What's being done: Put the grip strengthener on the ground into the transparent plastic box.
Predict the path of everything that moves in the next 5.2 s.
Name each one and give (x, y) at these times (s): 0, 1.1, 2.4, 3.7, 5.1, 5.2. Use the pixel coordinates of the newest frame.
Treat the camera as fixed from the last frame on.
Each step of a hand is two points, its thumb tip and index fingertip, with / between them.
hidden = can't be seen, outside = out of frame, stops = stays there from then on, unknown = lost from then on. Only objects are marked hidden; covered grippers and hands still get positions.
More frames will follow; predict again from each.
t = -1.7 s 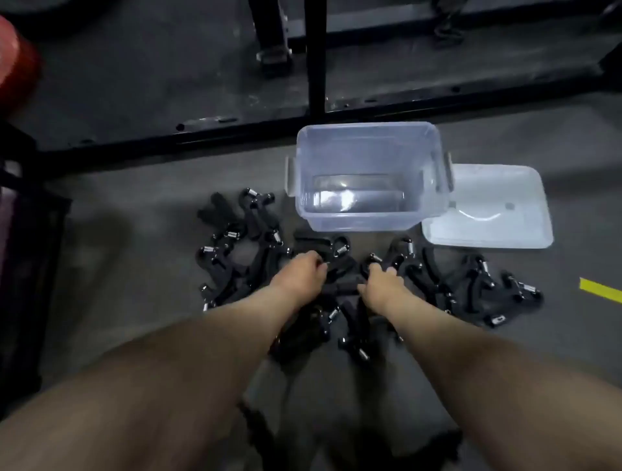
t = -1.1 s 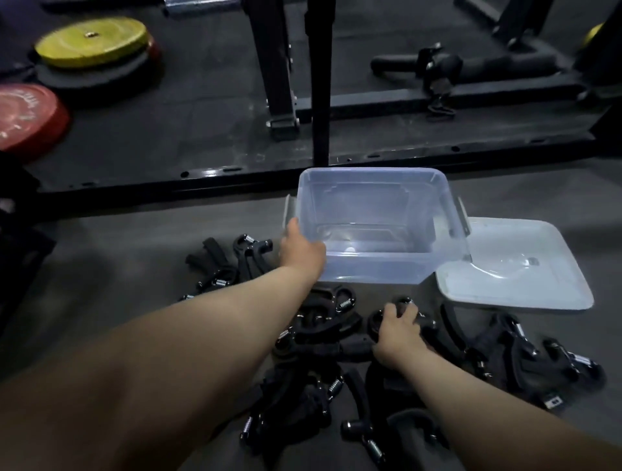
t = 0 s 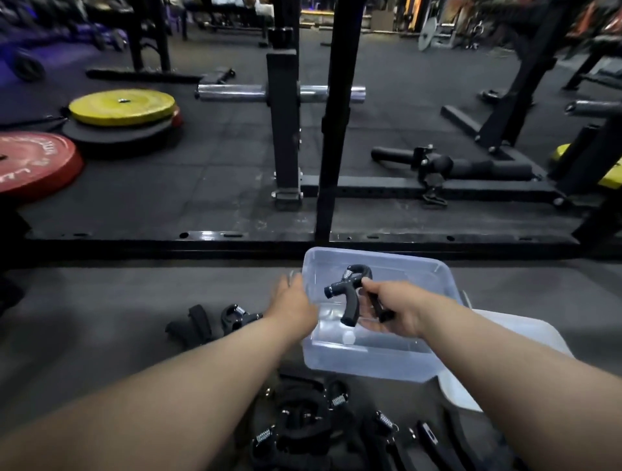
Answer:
transparent plastic box: (381, 311) (383, 312) (387, 312) (386, 312) (388, 320) (391, 324)
black grip strengthener: (358, 294) (332, 323) (336, 338) stops
black grip strengthener: (301, 420) (301, 420) (311, 419) (379, 323) (373, 347) (373, 347)
left hand: (309, 303)/(301, 279) (303, 297)/(297, 274) (302, 301)/(300, 272) (302, 296)/(303, 271) (306, 313)/(300, 274) (310, 317)/(302, 277)
right hand: (360, 284)/(356, 295) (351, 332)/(340, 330) outside/(288, 415) (384, 328)/(379, 336) (365, 331)/(352, 324) (347, 367)/(333, 362)

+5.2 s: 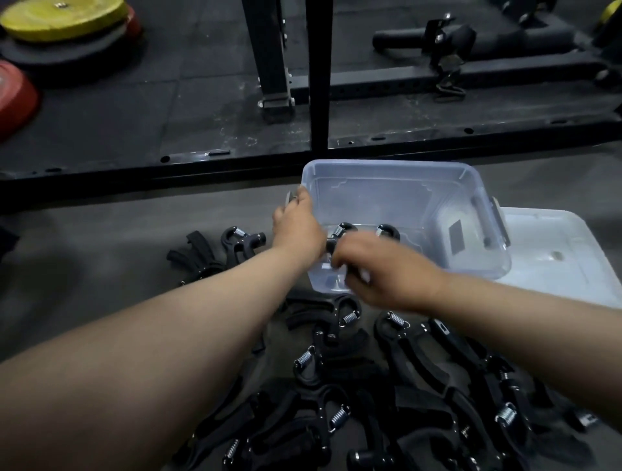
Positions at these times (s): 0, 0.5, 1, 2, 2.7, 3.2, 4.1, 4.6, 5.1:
black grip strengthener: (327, 312) (320, 312) (324, 314) (349, 350) (334, 347) (361, 213) (337, 242) stops
left hand: (310, 226)/(298, 186) (300, 216)/(295, 184) (303, 207)/(302, 190) (302, 207)/(299, 189) (302, 208)/(299, 190) (312, 212)/(310, 189) (302, 208)/(300, 188) stops
right hand: (353, 269)/(338, 266) (309, 322)/(302, 290) (308, 316)/(297, 283) (368, 350)/(363, 324) (349, 369)/(343, 349) (389, 240)/(343, 236) (353, 259)/(351, 262) (358, 256)/(360, 263) (346, 267)/(350, 269)

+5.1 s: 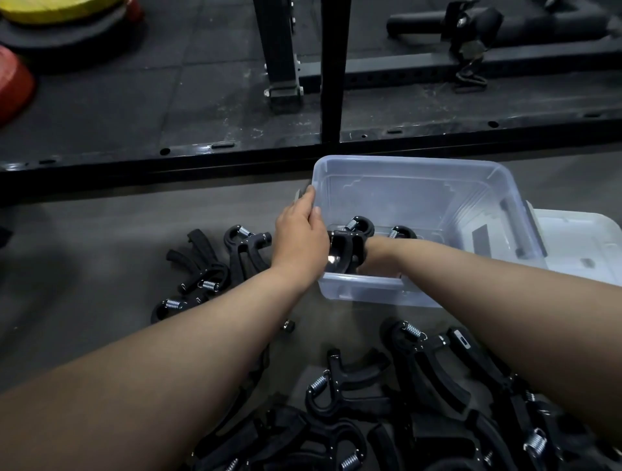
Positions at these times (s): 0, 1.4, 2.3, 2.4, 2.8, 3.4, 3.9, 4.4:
black grip strengthener: (401, 235) hidden (398, 255) (398, 255) (398, 257) (405, 262) (410, 254) (405, 253)
right hand: (358, 272)/(363, 274) (367, 255)/(370, 260) (407, 284)/(404, 280) (407, 284)/(409, 279) (410, 272)/(416, 277) (419, 289)/(422, 293) (418, 269)/(413, 271) (423, 266)/(411, 266)

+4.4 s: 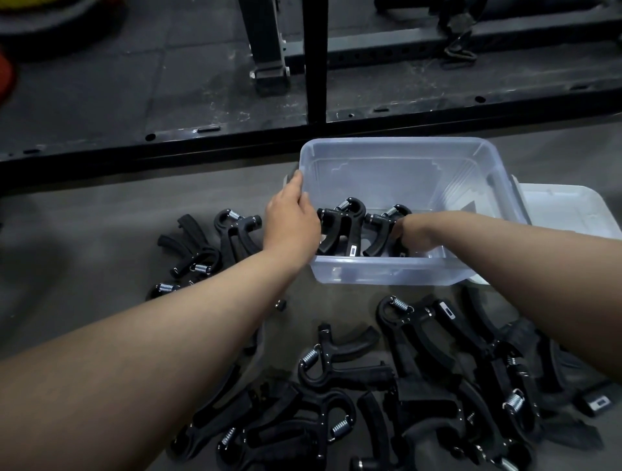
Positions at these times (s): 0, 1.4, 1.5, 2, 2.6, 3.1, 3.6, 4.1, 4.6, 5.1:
transparent plastic box: (408, 210) (414, 208) (414, 208) (412, 208) (411, 208) (410, 208) (408, 210) (411, 222) stops
black grip strengthener: (391, 229) (388, 215) (388, 215) (388, 215) (388, 231) (388, 232) (393, 243) stops
left hand: (300, 194)/(296, 169) (302, 195)/(297, 169) (302, 194)/(296, 168) (303, 194)/(298, 169) (302, 194)/(296, 169) (302, 194)/(295, 169) (307, 200)/(299, 170) (299, 220)/(298, 182) (299, 217)/(295, 178) (299, 217)/(294, 178)
right hand: (409, 242)/(398, 243) (341, 252)/(352, 258) (342, 253)/(351, 255) (351, 254)/(359, 253) (401, 254)/(415, 256) (405, 246)/(407, 245) (386, 228)/(376, 225) (397, 350)/(396, 316) (397, 371)/(407, 309) (441, 345)/(419, 328)

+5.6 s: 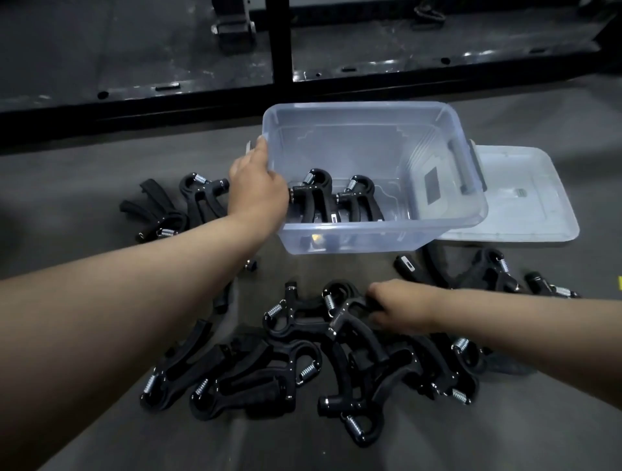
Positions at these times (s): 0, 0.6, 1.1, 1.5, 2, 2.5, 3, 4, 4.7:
black grip strengthener: (354, 313) (384, 163) (364, 201) (361, 201) (358, 199) (356, 192) stops
black grip strengthener: (203, 197) (203, 197) (203, 197) (203, 197) (203, 197) (203, 197) (205, 200) (199, 186) (336, 135)
left hand: (262, 174)/(258, 134) (263, 159)/(264, 140) (263, 157)/(263, 141) (263, 156)/(263, 140) (262, 156)/(262, 141) (216, 199)/(220, 177) (235, 208)/(190, 197) (202, 182)/(205, 187) (266, 156)/(273, 132)
right hand: (368, 317)/(373, 305) (392, 174)/(393, 183) (381, 205)/(376, 217) (377, 204)/(377, 212) (359, 194)/(373, 187) (241, 181)/(246, 143) (240, 183)/(245, 143) (238, 176)/(245, 142) (353, 141)/(350, 145)

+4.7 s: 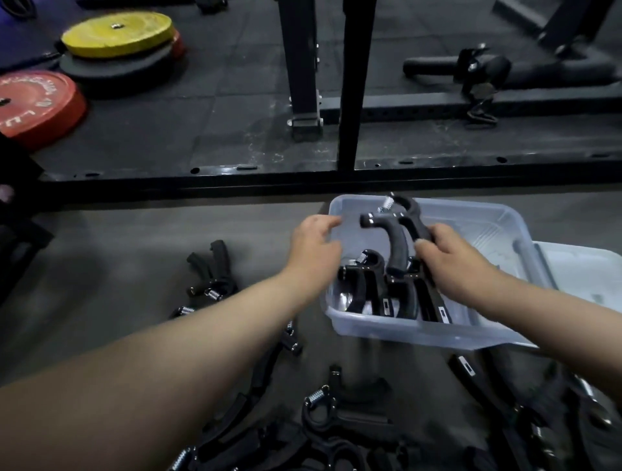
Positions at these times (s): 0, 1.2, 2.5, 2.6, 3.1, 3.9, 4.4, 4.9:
transparent plastic box: (435, 270) (439, 270) (415, 268) (418, 268) (423, 266) (433, 270) stops
black grip strengthener: (400, 231) (367, 275) (364, 261) stops
black grip strengthener: (212, 274) (212, 274) (207, 272) (208, 272) (211, 270) (276, 178) (410, 252) (436, 268)
left hand: (330, 242)/(339, 219) (328, 255)/(335, 222) (237, 297)/(221, 284) (238, 300)/(219, 285) (229, 295)/(221, 287) (236, 108)/(250, 151) (338, 207)/(348, 202) (344, 248)/(347, 224)
right hand: (417, 237)/(413, 240) (370, 291)/(390, 282) (306, 250)/(314, 219) (305, 249)/(314, 218) (305, 251)/(313, 217) (318, 216)/(326, 183) (425, 247)/(421, 265) (457, 274)/(434, 272)

